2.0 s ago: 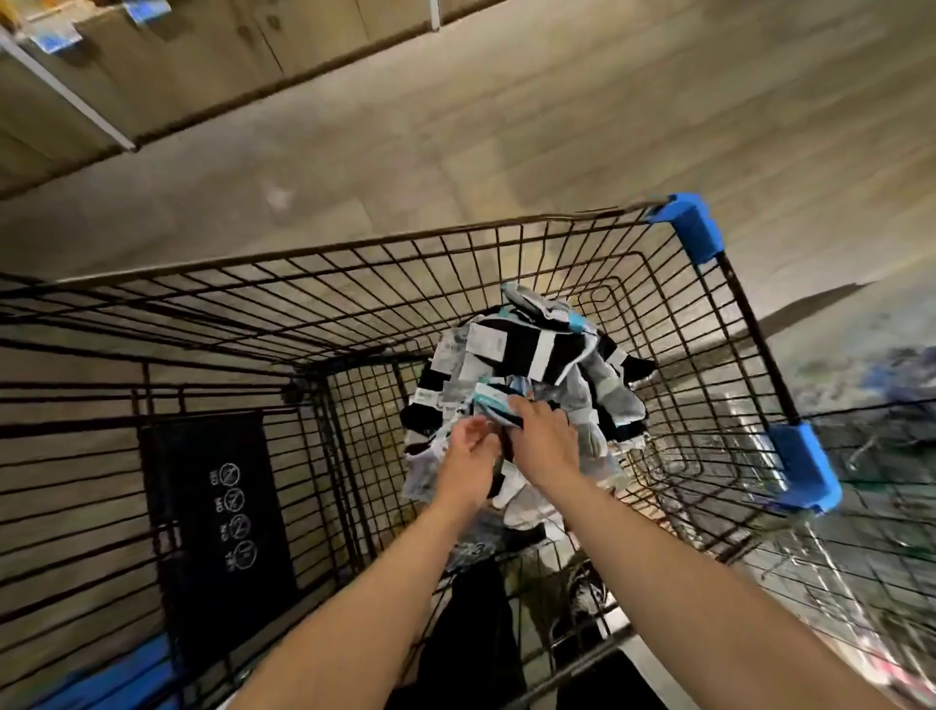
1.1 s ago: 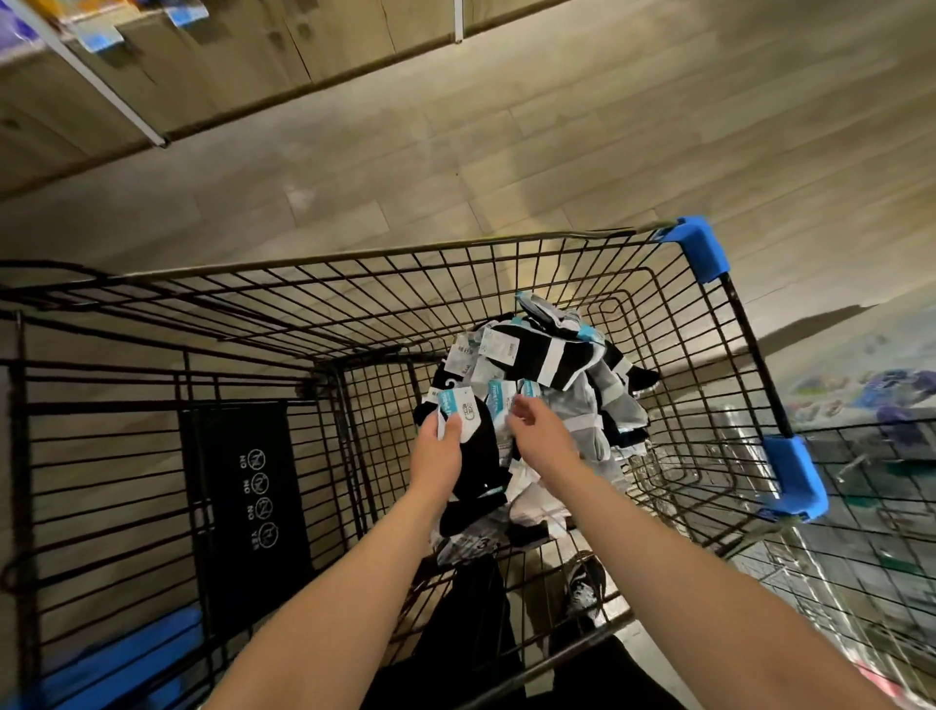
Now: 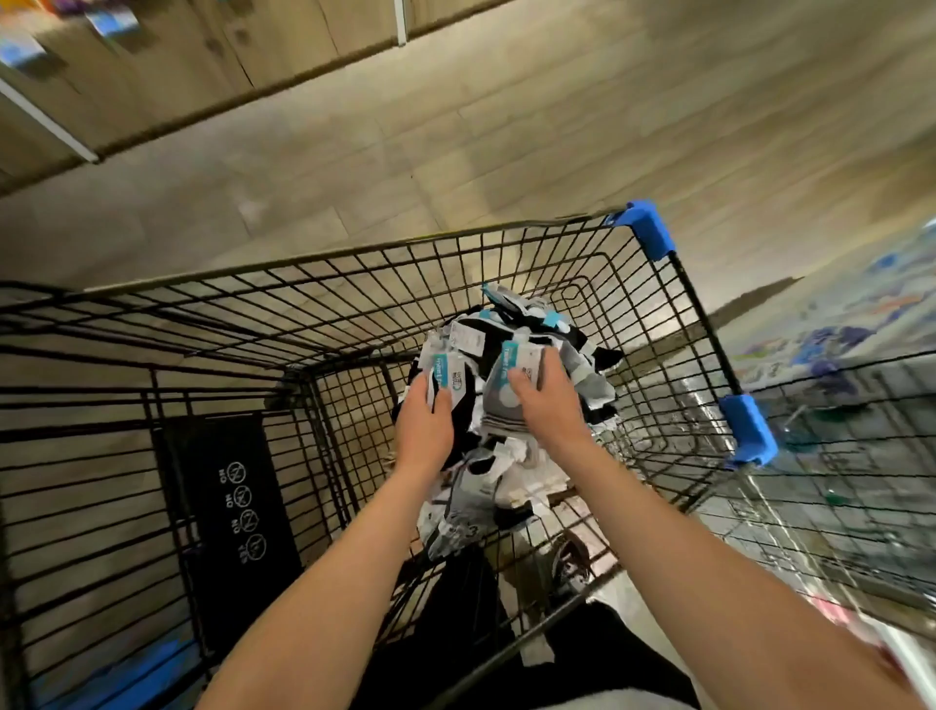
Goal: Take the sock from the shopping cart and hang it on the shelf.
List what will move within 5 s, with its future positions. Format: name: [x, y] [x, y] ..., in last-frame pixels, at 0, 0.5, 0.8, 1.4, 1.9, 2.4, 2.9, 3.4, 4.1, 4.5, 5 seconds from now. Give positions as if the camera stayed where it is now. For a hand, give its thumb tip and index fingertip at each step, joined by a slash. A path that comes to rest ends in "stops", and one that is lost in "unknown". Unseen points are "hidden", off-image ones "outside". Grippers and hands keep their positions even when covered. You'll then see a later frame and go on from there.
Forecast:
black sock pack with teal label: [455, 403] [790, 401] outside outside outside outside outside outside outside outside outside
gray sock pack with teal label: [509, 389] [930, 452] outside outside outside outside hidden hidden hidden hidden hidden
left hand: [444, 386]/[436, 366] [812, 378]/[779, 348] outside outside outside outside outside outside outside [791, 409]/[804, 423] [526, 410]/[537, 410]
right hand: [512, 369]/[519, 364] outside outside unknown

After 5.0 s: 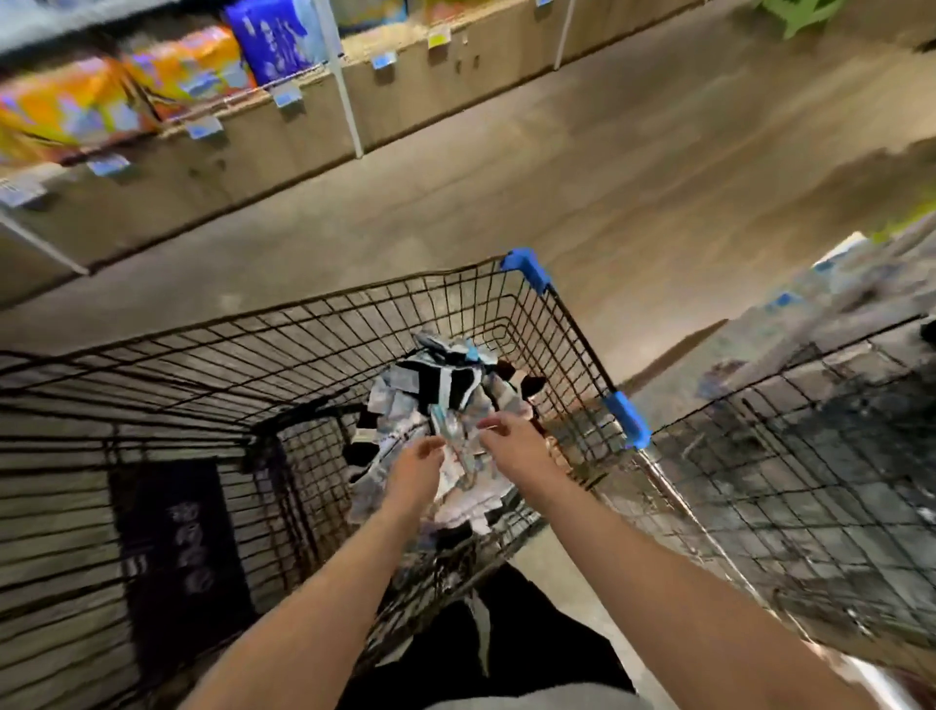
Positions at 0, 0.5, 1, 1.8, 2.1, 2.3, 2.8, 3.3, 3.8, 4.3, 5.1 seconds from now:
charcoal and black banded sock pack: [434, 384] [432, 376] [407, 398] [424, 396] [421, 395] [421, 395] [414, 398] [475, 369] [853, 511] outside outside
black banded sock pack with teal label: [450, 351] [450, 351] [450, 351] [450, 351] [438, 347] [438, 355] [456, 384] [521, 398] outside outside outside
left hand: [438, 459]/[450, 459] [425, 406]/[428, 401] [410, 385]/[414, 396] [407, 372]/[406, 375] [404, 375]/[405, 377] [403, 378]/[402, 377] [396, 379]/[395, 379] [484, 371]/[487, 372] [871, 501]/[847, 499] outside outside
right hand: [482, 434]/[477, 430] [444, 391]/[453, 362] [426, 415]/[417, 389] [450, 362]/[448, 349] [435, 354]/[441, 340] [451, 345]/[445, 349] [460, 352]/[450, 357] [527, 362]/[529, 360] outside outside outside

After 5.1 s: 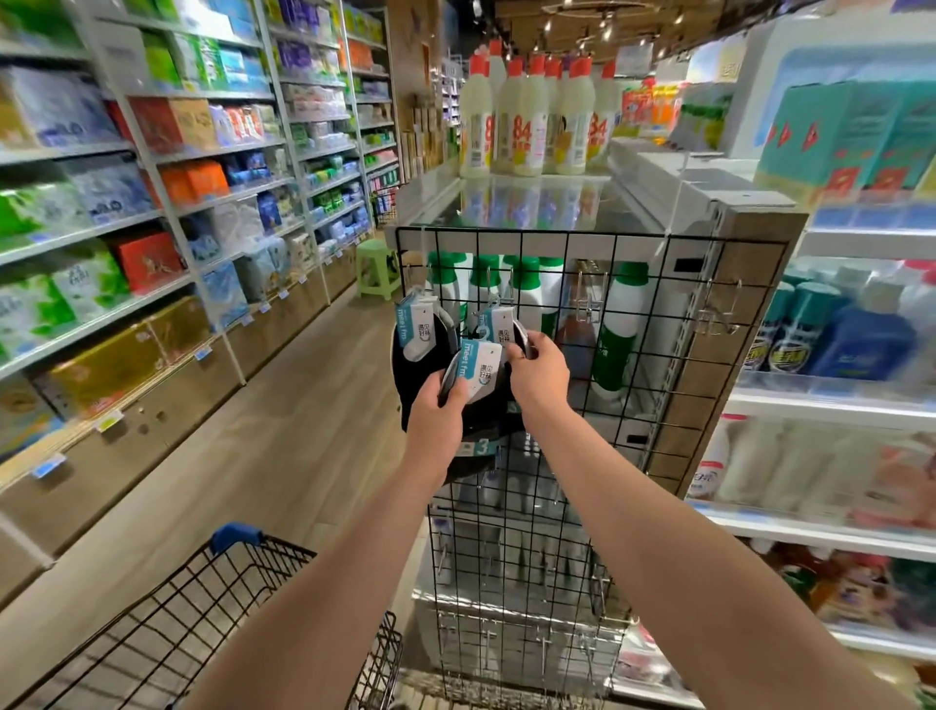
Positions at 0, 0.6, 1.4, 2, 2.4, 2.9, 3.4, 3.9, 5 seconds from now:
charcoal and black banded sock pack: [477, 398] [491, 373] [490, 368] stops
left hand: [462, 378]/[463, 366] [477, 348]/[457, 335] [467, 364]/[457, 347] outside outside outside outside outside outside
right hand: [516, 344]/[516, 335] [509, 352]/[517, 327] [515, 367]/[522, 353] [330, 653]/[315, 655] outside [246, 691]/[256, 673] outside outside [256, 665]/[265, 645]

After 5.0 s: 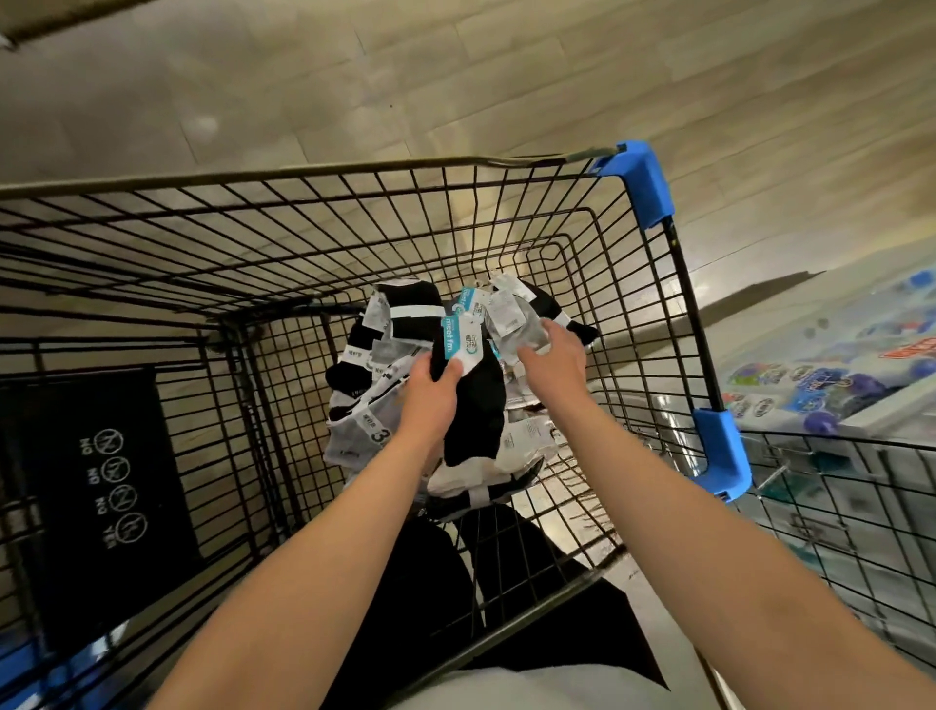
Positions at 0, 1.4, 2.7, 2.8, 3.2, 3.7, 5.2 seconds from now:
black sock pack with teal label: [472, 384] [530, 385] hidden hidden hidden hidden hidden
black and gray sock pack with teal label: [512, 328] [624, 425] hidden hidden hidden hidden hidden
left hand: [461, 356]/[458, 349] [524, 351]/[519, 344] unknown
right hand: [527, 345]/[543, 323] [663, 385]/[663, 376] unknown

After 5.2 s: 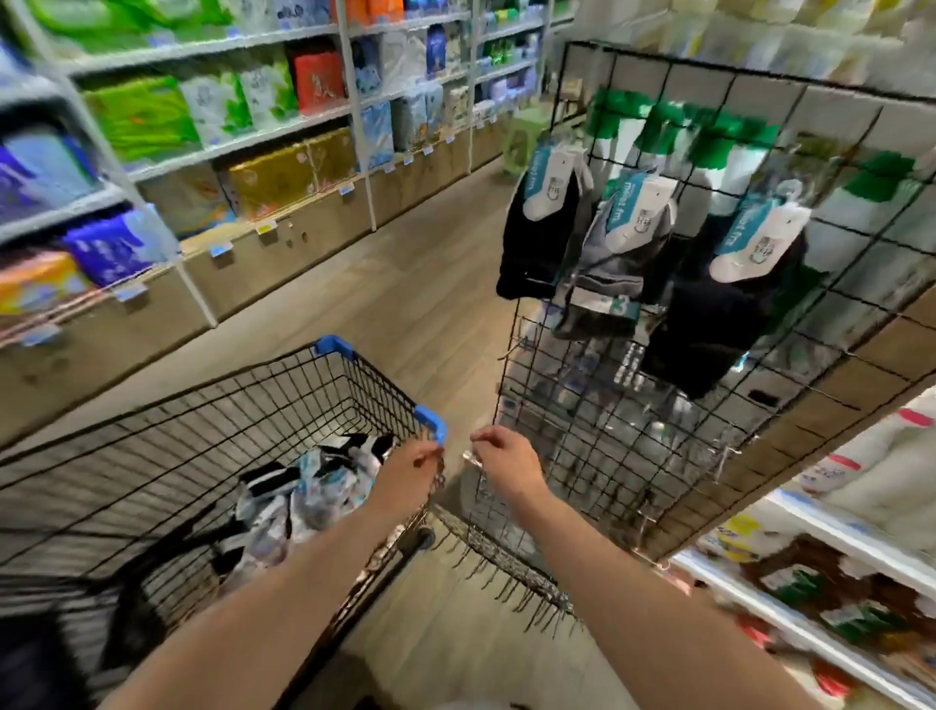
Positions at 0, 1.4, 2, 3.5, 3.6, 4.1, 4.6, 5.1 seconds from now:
light gray sock pack with teal label: hidden [327, 508] [314, 502] [291, 495] [294, 469] [356, 421] [581, 428] [791, 422]
gray and white sock pack with teal label: hidden [355, 489] [329, 454] [323, 450] [322, 440] [399, 421] [651, 465] [932, 441]
left hand: [435, 456]/[447, 456] [311, 488]/[316, 481] [295, 476]/[294, 472] [264, 466]/[257, 466] [266, 449]/[261, 448] [333, 392]/[332, 389] [593, 384]/[583, 368] [839, 358]/[844, 348]
right hand: [480, 444]/[467, 441] [322, 481]/[341, 485] [321, 428]/[320, 429] [306, 420]/[313, 428] [305, 408]/[313, 416] [400, 378]/[413, 368] [699, 412]/[694, 407] outside

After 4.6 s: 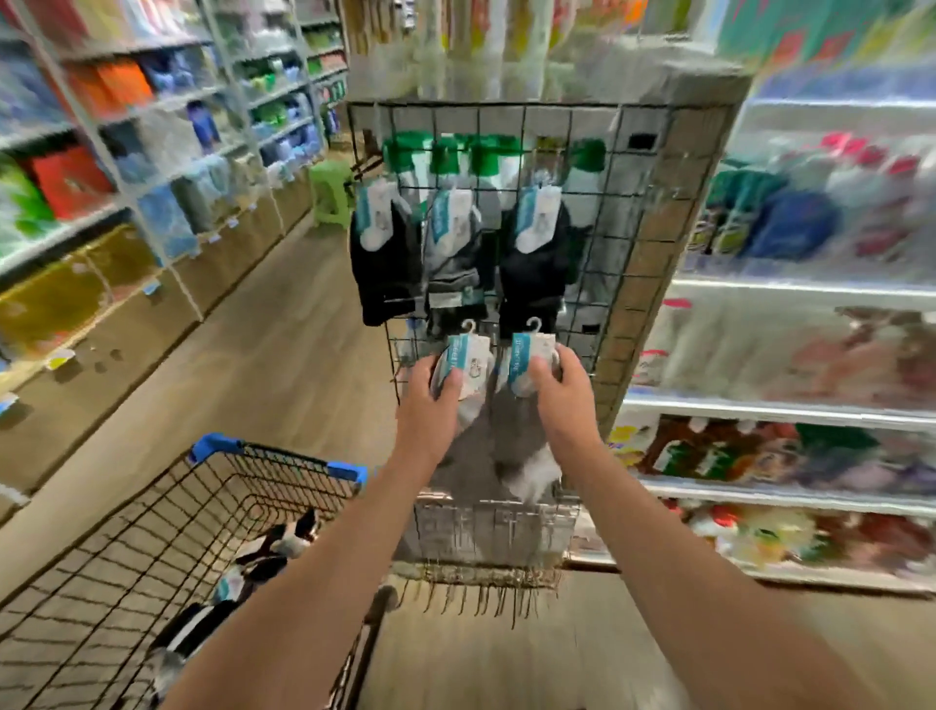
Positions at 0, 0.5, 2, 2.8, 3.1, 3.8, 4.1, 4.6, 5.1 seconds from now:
light gray sock pack with teal label: [467, 410] [594, 338] [633, 281] [627, 287] [627, 287] hidden hidden hidden hidden
gray and white sock pack with teal label: [525, 410] [662, 313] [675, 348] [675, 348] [675, 348] hidden hidden hidden hidden
left hand: [457, 369]/[446, 361] [596, 283]/[596, 276] [631, 231]/[624, 219] [604, 278]/[592, 260] [467, 432]/[476, 426] [222, 638]/[231, 627] [188, 644]/[197, 634] [166, 663]/[152, 667] [151, 670]/[151, 676]
right hand: [535, 355]/[533, 355] [689, 255]/[687, 242] [663, 215]/[663, 200] [652, 278]/[659, 269] [487, 427]/[477, 423] [240, 567]/[234, 570] [204, 598]/[198, 598] [178, 633]/[200, 604] [173, 656]/[174, 645]

